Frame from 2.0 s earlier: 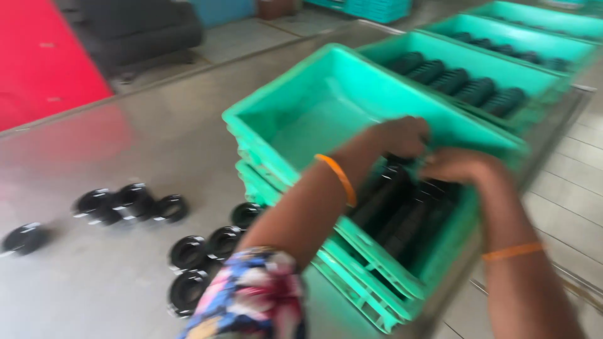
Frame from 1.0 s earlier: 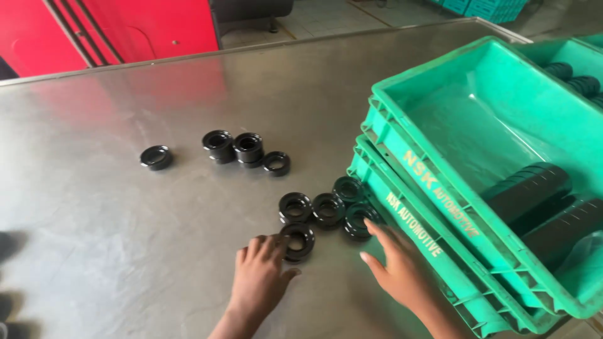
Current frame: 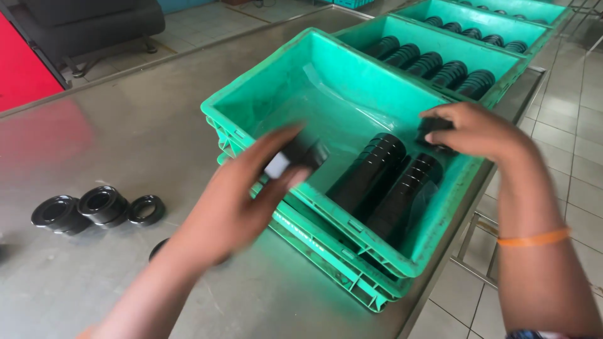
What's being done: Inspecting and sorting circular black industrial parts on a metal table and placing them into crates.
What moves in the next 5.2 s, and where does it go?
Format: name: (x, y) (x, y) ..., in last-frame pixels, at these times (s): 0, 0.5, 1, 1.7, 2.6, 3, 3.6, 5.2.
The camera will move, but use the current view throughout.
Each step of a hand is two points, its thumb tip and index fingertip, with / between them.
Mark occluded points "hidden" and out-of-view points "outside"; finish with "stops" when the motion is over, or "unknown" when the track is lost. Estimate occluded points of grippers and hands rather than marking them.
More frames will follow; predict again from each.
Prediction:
stack of black rings: (160, 250) (160, 250) (167, 257) (176, 265) (203, 265) (200, 261) (196, 258) hidden
stack of black rings: (217, 242) (217, 242) (217, 242) (214, 250) (445, 130) (414, 117) hidden hidden
stack of black rings: (234, 216) (234, 216) (234, 216) (234, 216) (234, 216) (234, 216) (223, 216) (304, 140)
left hand: (304, 183)/(300, 136) (404, 134)/(400, 133) (248, 177)/(250, 150) (187, 287)/(146, 254) (210, 289)/(174, 255) (206, 287)/(170, 253) (201, 285)/(159, 254) outside
right hand: (429, 141)/(420, 122) (424, 111)/(416, 119) (423, 119)/(418, 118) (210, 283)/(190, 256) (437, 135)/(433, 121) (415, 119)/(404, 107) (215, 251)/(190, 232) (296, 141)/(294, 155)

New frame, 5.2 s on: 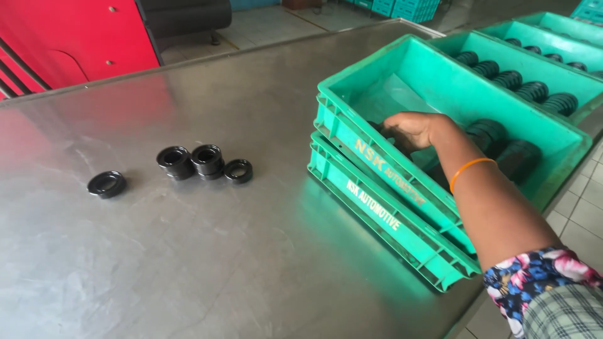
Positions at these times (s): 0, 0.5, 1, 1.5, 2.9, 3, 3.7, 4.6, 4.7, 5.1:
black ring: hidden hidden hidden hidden (103, 324) (123, 324) outside outside outside outside
left hand: outside outside outside outside outside outside outside outside outside (199, 335)/(224, 320)

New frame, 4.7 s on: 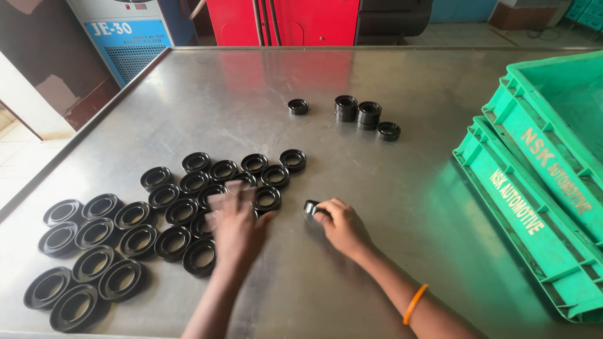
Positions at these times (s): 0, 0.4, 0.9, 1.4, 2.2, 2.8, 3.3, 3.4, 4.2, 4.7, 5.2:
black ring: (313, 209) (323, 194) (319, 166) (311, 165) (290, 167) (342, 140) stops
black ring: (267, 199) (267, 199) (267, 199) (267, 199) (267, 199) (329, 199) (332, 202) (330, 195) (305, 202) (331, 184) (357, 162)
black ring: (275, 176) (275, 176) (275, 176) (275, 176) (275, 176) (275, 176) (275, 176) (275, 176) (275, 176) (271, 171) (339, 198)
left hand: (272, 216)/(249, 186) (331, 208)/(345, 214) (339, 213)/(342, 213) (325, 207)/(338, 212) (291, 197)/(316, 208) (326, 211)/(323, 207) (337, 217)/(339, 214) (337, 217)/(339, 213) (285, 196)/(318, 198) (284, 188)/(277, 174) (332, 208)/(330, 206)
right hand: (316, 218)/(319, 211) (340, 210)/(327, 192) (339, 209)/(333, 196) (338, 202)/(324, 187) (306, 229)/(301, 208) (344, 205)/(345, 193) (341, 212)/(329, 191) (339, 203)/(325, 183) (321, 216)/(322, 206) (330, 211)/(328, 196) (347, 196)/(349, 186)

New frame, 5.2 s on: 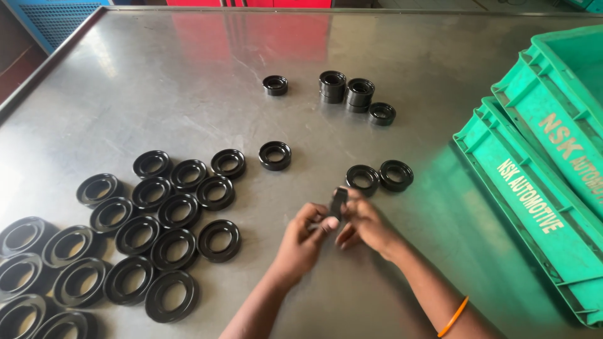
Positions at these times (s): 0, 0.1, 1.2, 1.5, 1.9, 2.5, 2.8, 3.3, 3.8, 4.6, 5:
black ring: (337, 204) (345, 216) (330, 220) (302, 225) (309, 226) (339, 191) (360, 183) stops
black ring: (274, 155) (274, 155) (274, 155) (274, 155) (274, 155) (275, 157) (334, 213) (338, 215) (336, 215) (304, 222) (303, 228)
left hand: (333, 222)/(329, 218) (340, 228)/(338, 224) (321, 216)/(335, 222) (275, 206)/(307, 204) (281, 209)/(305, 221) (285, 168)/(279, 163) (320, 217)/(324, 216) (342, 236)/(341, 234) (340, 239)/(342, 234) (275, 205)/(308, 211) (271, 204)/(314, 207)
right hand: (347, 202)/(347, 187) (342, 216)/(338, 202) (339, 214)/(329, 196) (315, 241)/(308, 217) (304, 252)/(304, 216) (339, 211)/(335, 201) (350, 195)/(352, 178) (335, 223)/(326, 211) (341, 219)/(327, 195) (316, 227)/(314, 208) (310, 244)/(307, 215)

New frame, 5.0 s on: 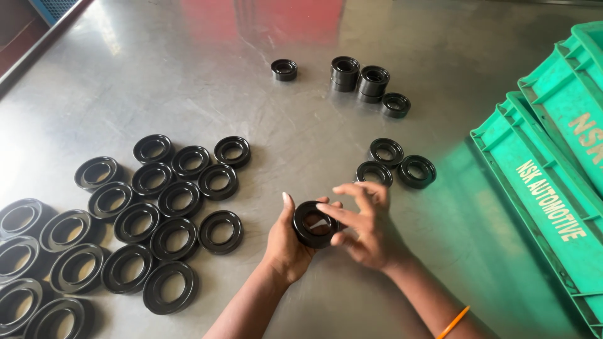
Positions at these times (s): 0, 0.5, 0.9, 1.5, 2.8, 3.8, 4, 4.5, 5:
black ring: (416, 171) (416, 171) (416, 171) (416, 171) (416, 171) (448, 174) (453, 175) (474, 187) (474, 187)
black ring: (385, 153) (385, 153) (385, 153) (385, 153) (385, 153) (385, 153) (421, 151) (450, 155) (450, 155)
black ring: (373, 175) (373, 175) (387, 171) (452, 205) stops
black ring: (316, 224) (328, 198) (361, 166) (399, 166) (399, 166) (394, 169) (403, 169) (431, 173) (431, 173)
black ring: (218, 182) (214, 179) (239, 184) (354, 214) (315, 217) (371, 198) stops
black ring: (232, 152) (232, 152) (232, 152) (232, 152) (232, 152) (235, 156) (237, 156) (266, 173) (361, 215)
left hand: (280, 195)/(325, 199) (251, 189)/(233, 167) (253, 199)/(243, 190) (354, 224)/(359, 224) (282, 198)/(327, 200) (270, 188)/(245, 151) (276, 189)/(246, 159) (276, 183)/(265, 183) (358, 228)/(359, 230)
right hand: (322, 240)/(320, 210) (324, 220)/(325, 214) (351, 189)/(356, 168) (353, 208)/(342, 189) (333, 236)/(333, 216) (379, 177)/(395, 148) (384, 178)/(403, 149) (378, 185)/(378, 172) (372, 206)/(356, 186)

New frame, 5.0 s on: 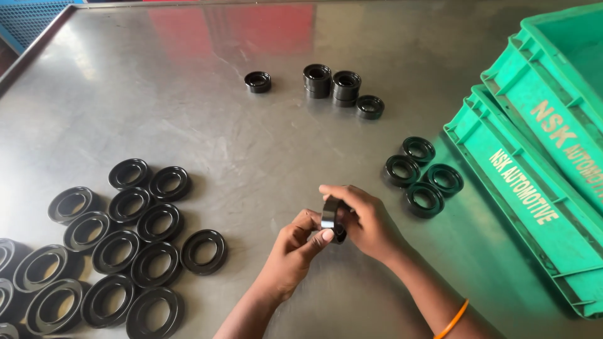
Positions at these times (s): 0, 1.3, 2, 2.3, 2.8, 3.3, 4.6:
black ring: (333, 218) (292, 226) (304, 219) (337, 184) (354, 182) stops
black ring: (204, 251) (204, 251) (215, 248) (228, 221) (333, 220) (335, 217) (321, 199)
left hand: (331, 232)/(333, 233) (249, 209)/(295, 199) (214, 216)/(189, 241) (240, 225)/(240, 231) (340, 237)/(343, 231) (340, 239)/(345, 231) (186, 204)/(141, 193)
right hand: (343, 209)/(324, 191) (308, 250)/(293, 231) (303, 247)/(316, 237) (330, 205)/(340, 192) (337, 214)/(324, 191) (330, 222)/(323, 204) (318, 223)/(320, 216)

